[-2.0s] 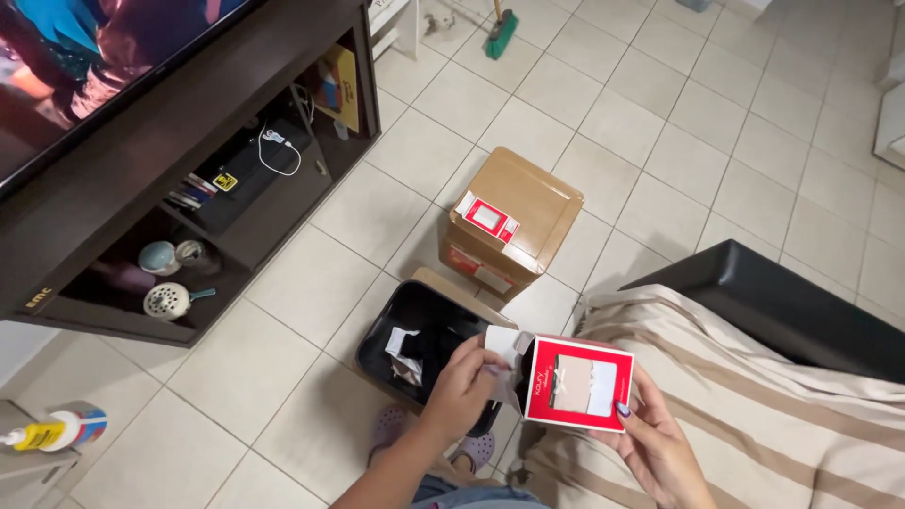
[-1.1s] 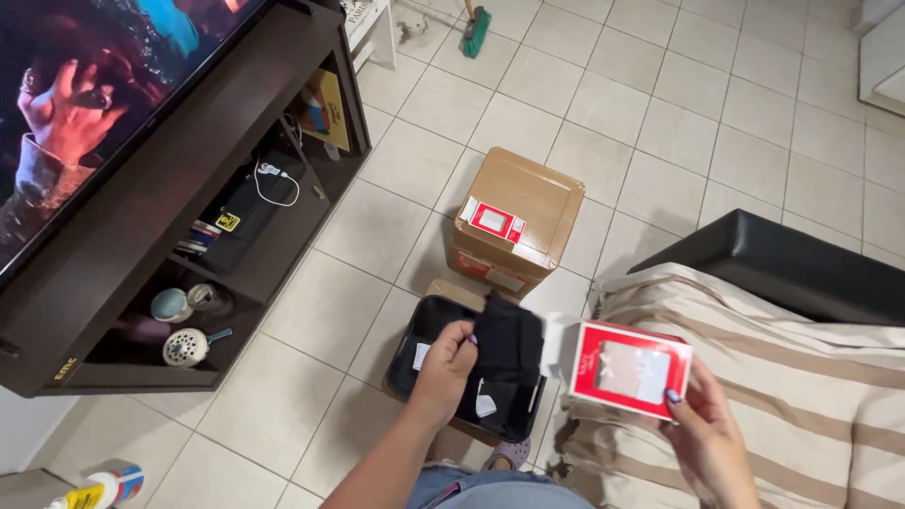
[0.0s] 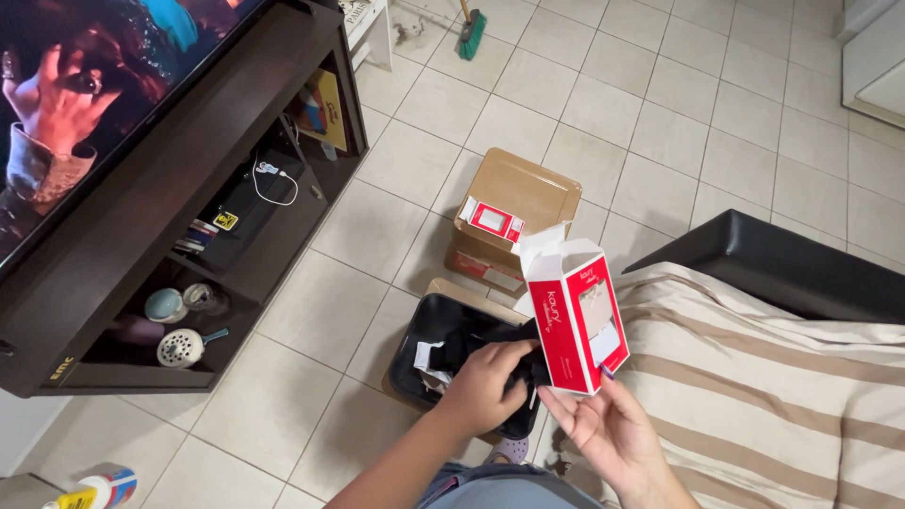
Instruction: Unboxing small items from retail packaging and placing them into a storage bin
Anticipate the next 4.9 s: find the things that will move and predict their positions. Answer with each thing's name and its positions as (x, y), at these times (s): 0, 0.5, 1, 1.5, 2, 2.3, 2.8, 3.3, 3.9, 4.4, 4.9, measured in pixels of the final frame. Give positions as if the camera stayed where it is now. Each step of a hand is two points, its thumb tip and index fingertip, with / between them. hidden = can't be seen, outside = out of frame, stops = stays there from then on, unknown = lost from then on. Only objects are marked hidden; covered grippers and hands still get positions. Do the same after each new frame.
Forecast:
red windowed retail box: (574, 320) (572, 342) (516, 385) (539, 388) (537, 385) (550, 371) (622, 327) (579, 336) (580, 333) (618, 324) (608, 351)
black underwear: (520, 362) (487, 380) (449, 347) stops
beige underwear: (595, 307) (577, 326) (511, 368) (526, 382) (525, 382) (501, 366) (513, 365) (504, 349) (508, 411) (531, 386) (500, 391)
white underwear: (604, 344) (592, 361) (534, 400) (554, 402) (558, 392) (574, 377) (646, 341) (603, 356) (621, 349) (640, 341) (627, 372)
left hand: (522, 381)/(535, 343) (428, 366)/(445, 355) (414, 368)/(426, 355) (462, 389)/(476, 378) (492, 376)/(510, 381) (480, 366)/(497, 369) (505, 368)/(494, 364) (481, 352)/(486, 341) (509, 372)/(505, 369) (516, 405)/(527, 386) (424, 380)/(425, 376)
right hand: (603, 372)/(572, 353) (593, 382)/(573, 368) (536, 422)/(519, 419) (570, 426)/(576, 393) (583, 410)/(580, 382) (598, 395)/(594, 369) (642, 373)/(602, 347) (602, 387)/(578, 372) (609, 382)/(537, 361) (628, 381)/(591, 343) (610, 400)/(587, 372)

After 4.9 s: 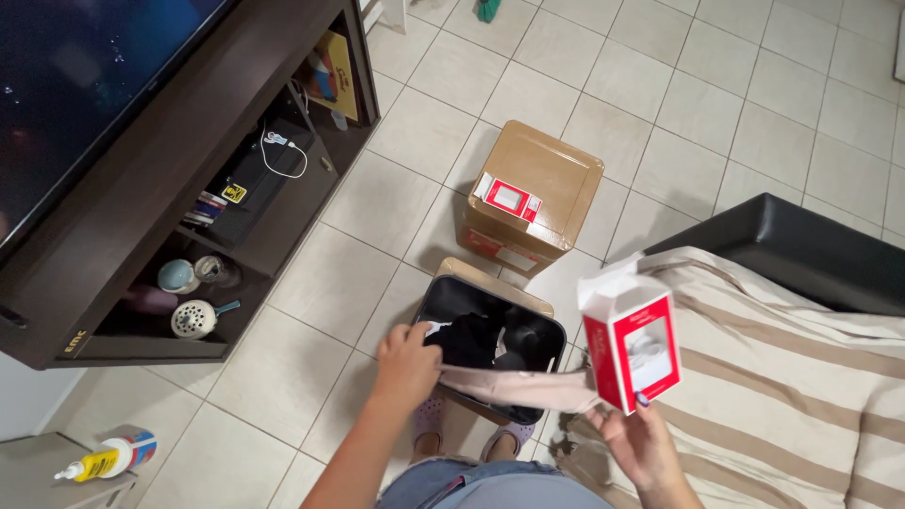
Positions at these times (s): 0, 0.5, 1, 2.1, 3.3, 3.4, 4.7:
red windowed retail box: (631, 346) (623, 312) (555, 362) (581, 364) (570, 361) (568, 361) (713, 317)
beige underwear: (516, 387) (502, 347) (451, 366) stops
white underwear: (651, 370) (635, 329) (570, 370) (573, 380) (566, 369) (564, 368) (517, 356)
left hand: (436, 366)/(436, 362) (423, 348)/(432, 319) (502, 367)/(510, 346) (509, 354)/(548, 366) (511, 346)/(533, 355) (507, 341)/(534, 352) (510, 361)/(521, 350)
right hand: (630, 399)/(606, 367) (621, 352)/(617, 334) (595, 400)/(601, 371) (622, 410)/(631, 373) (627, 386)/(634, 350) (626, 385)/(630, 350) (723, 380)/(707, 351)

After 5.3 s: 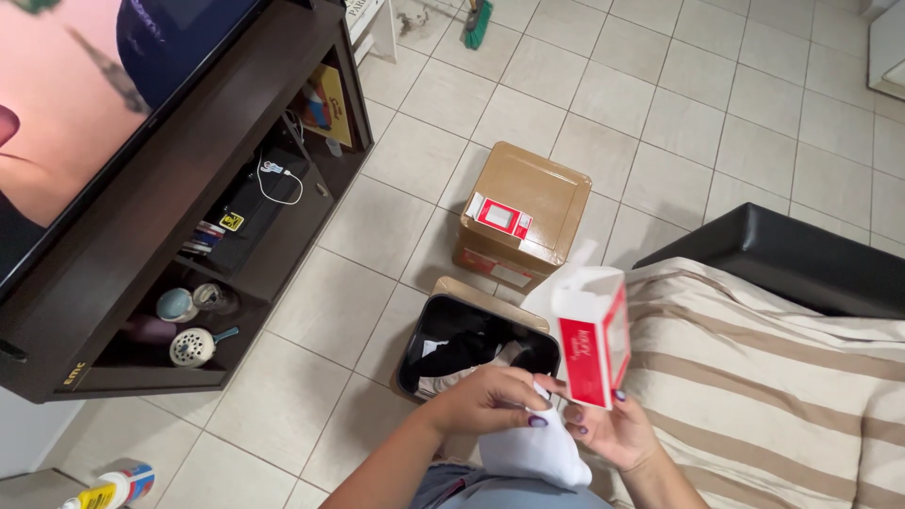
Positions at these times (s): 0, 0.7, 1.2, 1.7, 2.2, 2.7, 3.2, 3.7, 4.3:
red windowed retail box: (591, 336) (682, 315) (721, 357) (648, 354) (550, 353) (545, 404) (546, 397) (551, 391) (566, 434)
white underwear: (534, 447) (494, 328) (534, 347) (519, 363) (475, 395) stops
left hand: (536, 422)/(547, 418) (502, 386)/(490, 368) (470, 408)/(479, 406) (442, 402)/(467, 390) (487, 349)/(475, 327) (524, 418)/(533, 366) (534, 427)/(544, 393) (532, 422)/(550, 391) (510, 445)/(552, 422)
right hand: (614, 395)/(564, 371) (672, 381)/(650, 324) (709, 417)/(677, 363) (630, 404)/(620, 373) (562, 405)/(558, 380) (575, 432)/(575, 387) (581, 443)/(599, 410) (587, 439)/(610, 417) (584, 472)/(581, 447)

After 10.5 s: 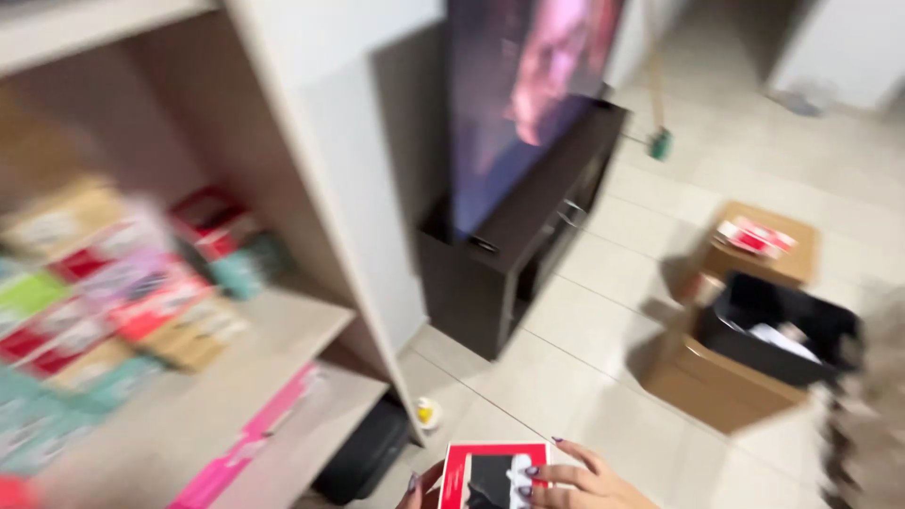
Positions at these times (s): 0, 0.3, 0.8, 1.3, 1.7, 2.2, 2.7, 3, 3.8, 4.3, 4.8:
red windowed retail box: (495, 478) (685, 488) outside outside outside outside outside outside outside outside outside
beige underwear: hidden hidden hidden hidden outside outside outside outside (886, 226) (811, 232) (814, 257)
black underwear: (489, 481) (677, 484) outside outside outside outside outside outside outside outside outside
left hand: (461, 459)/(482, 470) (645, 459)/(629, 425) (846, 448)/(845, 419) (900, 330)/(904, 324) outside outside outside outside (893, 220)/(879, 217) (828, 251)/(832, 244) (845, 287)/(834, 266)
right hand: outside/(531, 497) outside/(741, 488) outside outside outside outside outside outside outside outside outside

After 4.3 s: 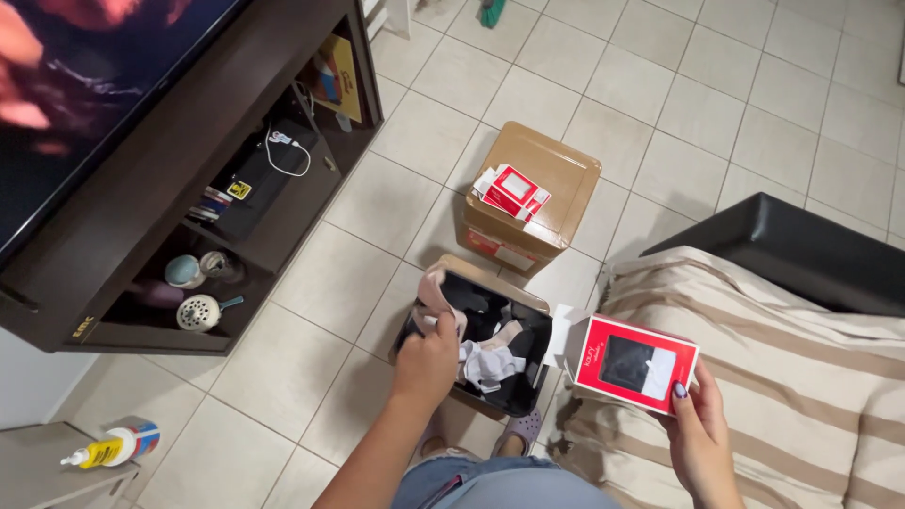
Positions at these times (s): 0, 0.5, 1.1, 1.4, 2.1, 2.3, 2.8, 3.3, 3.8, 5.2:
red windowed retail box: (635, 365) (665, 391) (669, 391) (670, 386) (664, 377) (667, 377) (674, 380) (686, 389) (635, 384) (620, 376)
beige underwear: (437, 301) (476, 307) (509, 359) (504, 362) (475, 345) (477, 351) (487, 333) (507, 342) (485, 330) (485, 330)
black underwear: (625, 362) (655, 387) (661, 388) (660, 381) (656, 375) (657, 373) (665, 376) (676, 385) (623, 381) (524, 366)
left hand: (442, 340)/(445, 332) (481, 368)/(485, 329) (486, 355)/(475, 327) (491, 371)/(489, 350) (467, 352)/(469, 343) (465, 351)/(467, 349) (489, 366)/(490, 365) (441, 349)/(446, 352) (453, 379)/(462, 372) (505, 365)/(499, 355)
right hand: (681, 393)/(694, 358) (710, 422)/(723, 386) (716, 424)/(728, 389) (715, 417)/(726, 381) (712, 408)/(722, 373) (713, 406)/(724, 372) (720, 411)/(731, 375) (732, 424)/(745, 388) (682, 412)/(695, 376) (674, 395)/(676, 356)

